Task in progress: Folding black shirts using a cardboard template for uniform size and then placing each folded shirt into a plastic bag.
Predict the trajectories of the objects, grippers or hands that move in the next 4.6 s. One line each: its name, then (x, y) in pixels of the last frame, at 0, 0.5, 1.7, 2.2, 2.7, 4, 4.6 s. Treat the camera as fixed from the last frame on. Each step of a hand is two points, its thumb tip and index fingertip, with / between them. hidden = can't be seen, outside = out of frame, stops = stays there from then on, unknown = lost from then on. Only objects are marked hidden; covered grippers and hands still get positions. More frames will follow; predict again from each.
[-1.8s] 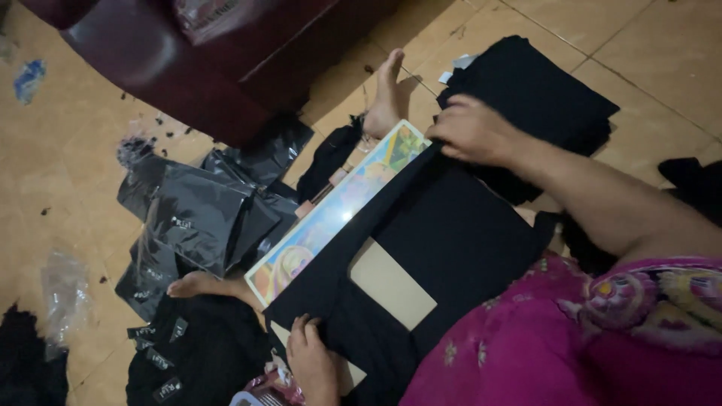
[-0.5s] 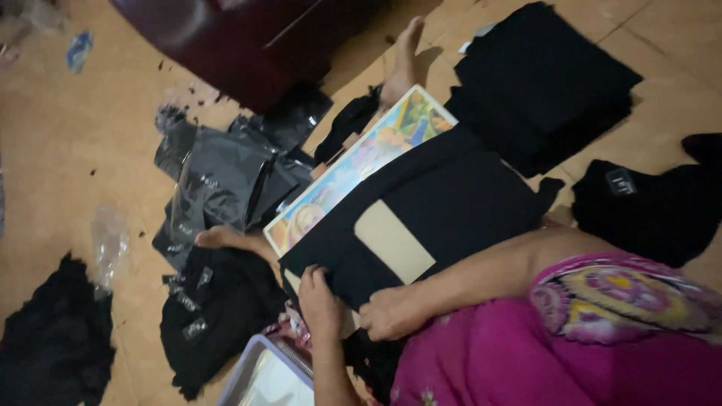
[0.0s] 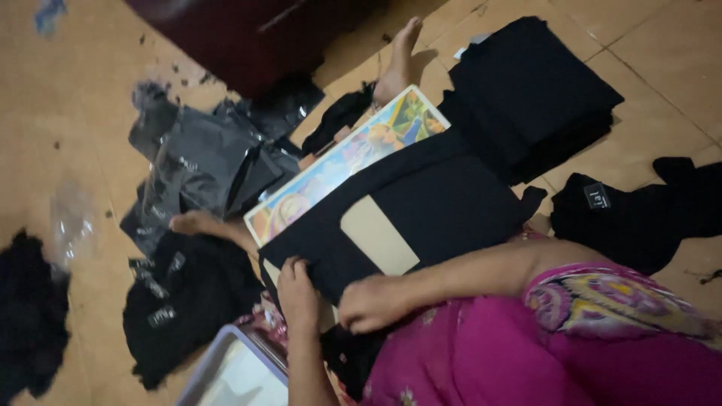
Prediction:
black shirt: (417, 214) (411, 222) (414, 221) (410, 220) (399, 222) (398, 223) (381, 222)
left hand: (306, 278)/(307, 263) (315, 278)/(305, 267) (303, 275)/(298, 269) (296, 255)/(295, 257) (287, 336)/(288, 338) (363, 365)/(367, 383) (300, 372)/(325, 346)
right hand: (356, 328)/(349, 321) (472, 172)/(467, 134) (498, 195)/(501, 188) (496, 131)/(499, 126) (458, 177)/(452, 170) (354, 300)/(350, 292) (383, 317)/(361, 298)

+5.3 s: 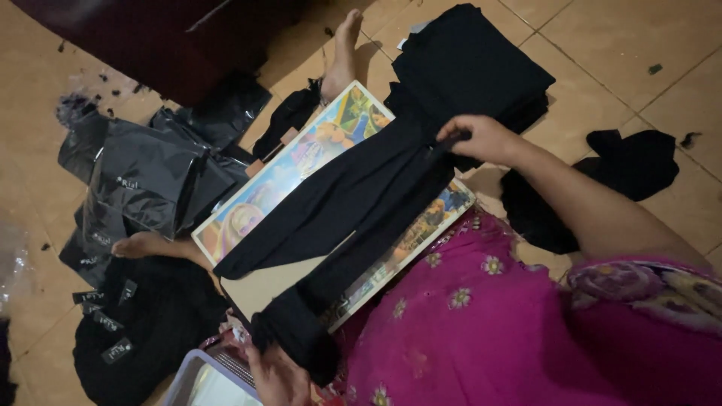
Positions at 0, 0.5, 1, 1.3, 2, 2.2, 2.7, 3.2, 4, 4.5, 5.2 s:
black shirt: (350, 214) (348, 216) (356, 201) (336, 212) (343, 209) (344, 209) (346, 209) (343, 213) (355, 231) (322, 251) (320, 252)
beige cardboard template: (276, 282) (276, 282) (276, 282) (276, 282) (276, 282) (276, 282) (251, 282) (250, 283) (275, 274) (242, 258) (236, 255)
left hand: (251, 347)/(271, 317) (264, 320)/(283, 302) (261, 306)/(277, 290) (244, 315)/(256, 299) (244, 317)/(265, 317) (249, 317)/(267, 317) (254, 316)/(267, 309) (259, 309)/(268, 297) (298, 293)/(312, 274) (297, 286)/(303, 280) (329, 289)/(298, 268)
right hand: (460, 151)/(443, 141) (419, 155)/(416, 146) (325, 314)/(325, 312) (360, 230)/(335, 220) (426, 137)/(425, 113) (420, 152)/(432, 112) (416, 139)/(431, 128) (419, 134)/(421, 139) (409, 144)/(425, 120) (309, 254)/(294, 243) (315, 259)/(292, 247)

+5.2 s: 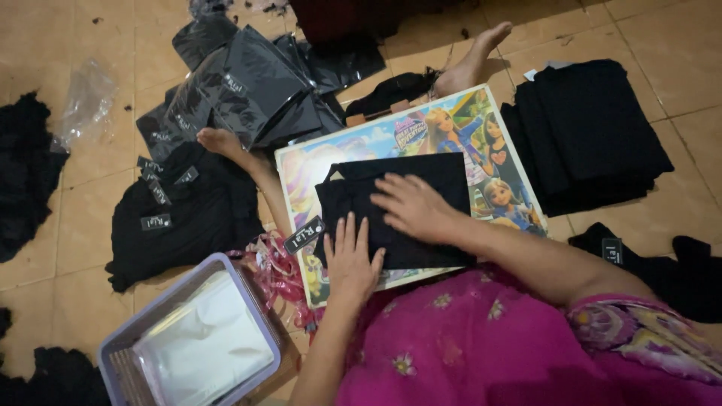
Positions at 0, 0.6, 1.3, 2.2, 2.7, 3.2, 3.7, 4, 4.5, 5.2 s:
black shirt: (393, 214) (394, 214) (395, 213) (406, 219) (418, 208) (404, 219) (415, 210) (428, 208) (455, 193) (472, 199)
purple plastic basket of bags: (190, 341) (190, 341) (190, 341) (190, 341) (190, 341) (190, 341) (190, 341) (190, 341) (192, 356) (220, 346)
left hand: (383, 251)/(366, 219) (326, 193)/(323, 194) (322, 189)/(319, 188) (377, 285)/(379, 274) (417, 288)/(423, 277) (379, 259)/(366, 238) (430, 234)/(403, 203) (402, 234)/(394, 206) (280, 340)/(269, 332) (295, 356)/(283, 359)
right hand: (386, 218)/(373, 197) (379, 179)/(380, 173) (364, 170)/(363, 166) (429, 189)/(426, 149) (463, 188)/(470, 166) (459, 210)/(462, 196) (430, 209)/(423, 191) (437, 207)/(433, 187) (486, 197)/(478, 177) (500, 202)/(502, 178)

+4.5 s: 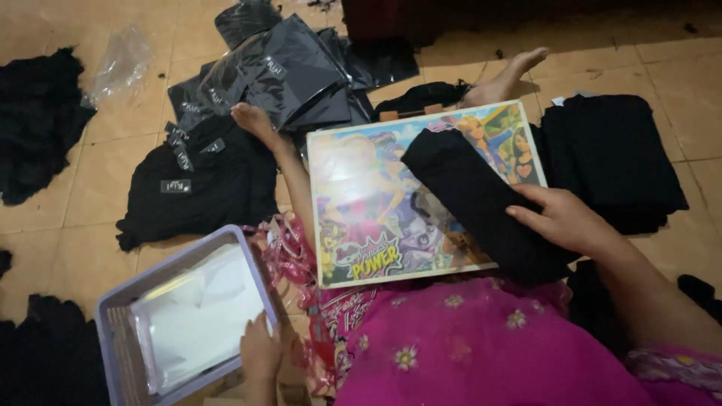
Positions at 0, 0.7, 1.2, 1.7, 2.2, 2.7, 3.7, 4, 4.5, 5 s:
black shirt: (485, 205) (499, 215) (522, 225) (547, 243) (550, 256) (557, 254) (551, 261) (561, 261) (552, 260) (521, 247)
clear plastic bag: hidden (231, 313) (235, 317) (229, 324) (231, 317) (240, 291) (363, 183) (383, 198) (378, 182) (369, 170)
purple plastic basket of bags: (190, 321) (217, 317) (225, 322) stops
left hand: (276, 323)/(265, 313) (286, 343)/(273, 344) (290, 344)/(279, 343) (279, 353)/(271, 354) (273, 349)/(270, 351) (260, 284)/(257, 276) (410, 226)/(406, 222) (400, 187)/(402, 185) (402, 215)/(400, 202) (401, 221)/(398, 214)
right hand: (516, 214)/(510, 194) (528, 222)/(532, 200) (559, 234)/(559, 211) (585, 248)/(573, 224) (574, 252)/(564, 229) (582, 252)/(570, 230) (577, 262)/(564, 240) (587, 261)/(576, 239) (572, 258)/(560, 239) (551, 250)/(540, 230)

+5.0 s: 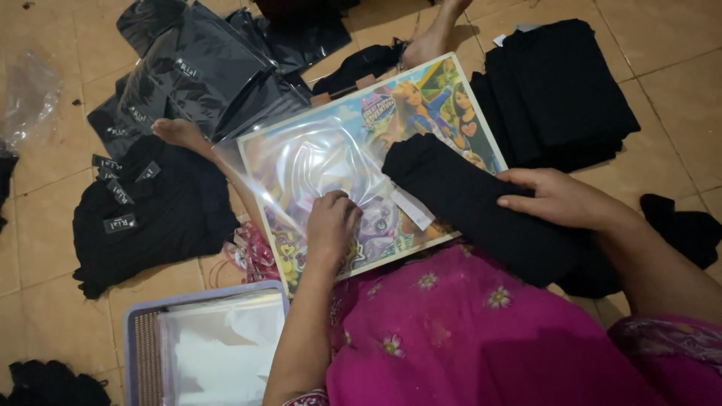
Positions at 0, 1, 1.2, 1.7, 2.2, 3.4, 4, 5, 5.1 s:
black shirt: (479, 209) (430, 215) (421, 201) (409, 189) (390, 187) (394, 194) (392, 198) (383, 214) (382, 214)
clear plastic bag: (310, 169) (310, 181) (336, 167) (343, 163) (325, 165) (339, 140) (343, 143) (353, 167) (354, 170)
left hand: (358, 212)/(353, 206) (361, 193)/(355, 193) (370, 204)/(361, 192) (365, 218)/(369, 219) (356, 226)/(359, 229) (360, 240)/(351, 221) (362, 242)/(355, 224) (329, 256)/(346, 256) (336, 258)/(344, 256)
right hand: (508, 205)/(494, 186) (434, 194)/(421, 186) (432, 189)/(424, 176) (419, 179)/(416, 169) (400, 179)/(396, 161) (385, 212)/(375, 194) (383, 214)/(375, 175) (439, 198)/(433, 200) (439, 200)/(437, 205)

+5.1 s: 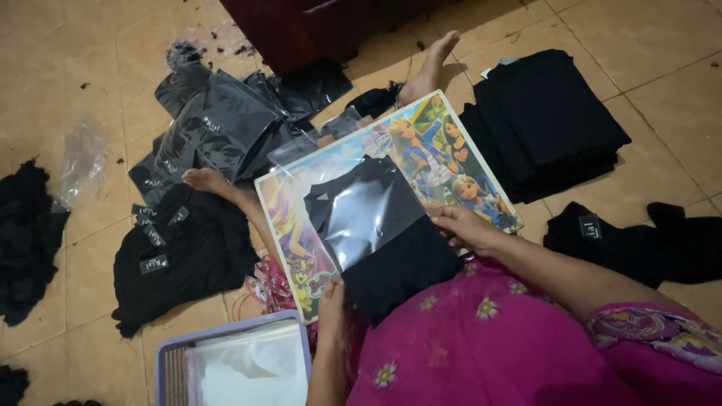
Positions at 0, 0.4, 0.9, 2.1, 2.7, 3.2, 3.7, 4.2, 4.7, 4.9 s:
black shirt: (381, 237) (372, 234) (352, 190) (342, 168) (341, 168) (370, 176) (374, 180) (377, 188) stops
clear plastic bag: (352, 197) (366, 226) (358, 204) (351, 177) (350, 178) (375, 186) stops
left hand: (340, 282)/(348, 279) (356, 302)/(358, 288) (335, 271)/(327, 260) (364, 259)/(370, 239) (363, 259)/(369, 240) (366, 278)/(365, 258) (367, 292)/(368, 266) (354, 275)/(357, 276) (356, 256)/(344, 250) (357, 259)/(350, 246)
right hand: (435, 220)/(433, 224) (434, 243)/(438, 248) (429, 206)/(424, 210) (386, 254)/(388, 253) (398, 263)/(396, 251) (561, 287)/(564, 283) (471, 235)/(444, 226) (459, 235)/(455, 234) (446, 218)/(445, 211) (448, 220)/(449, 209)

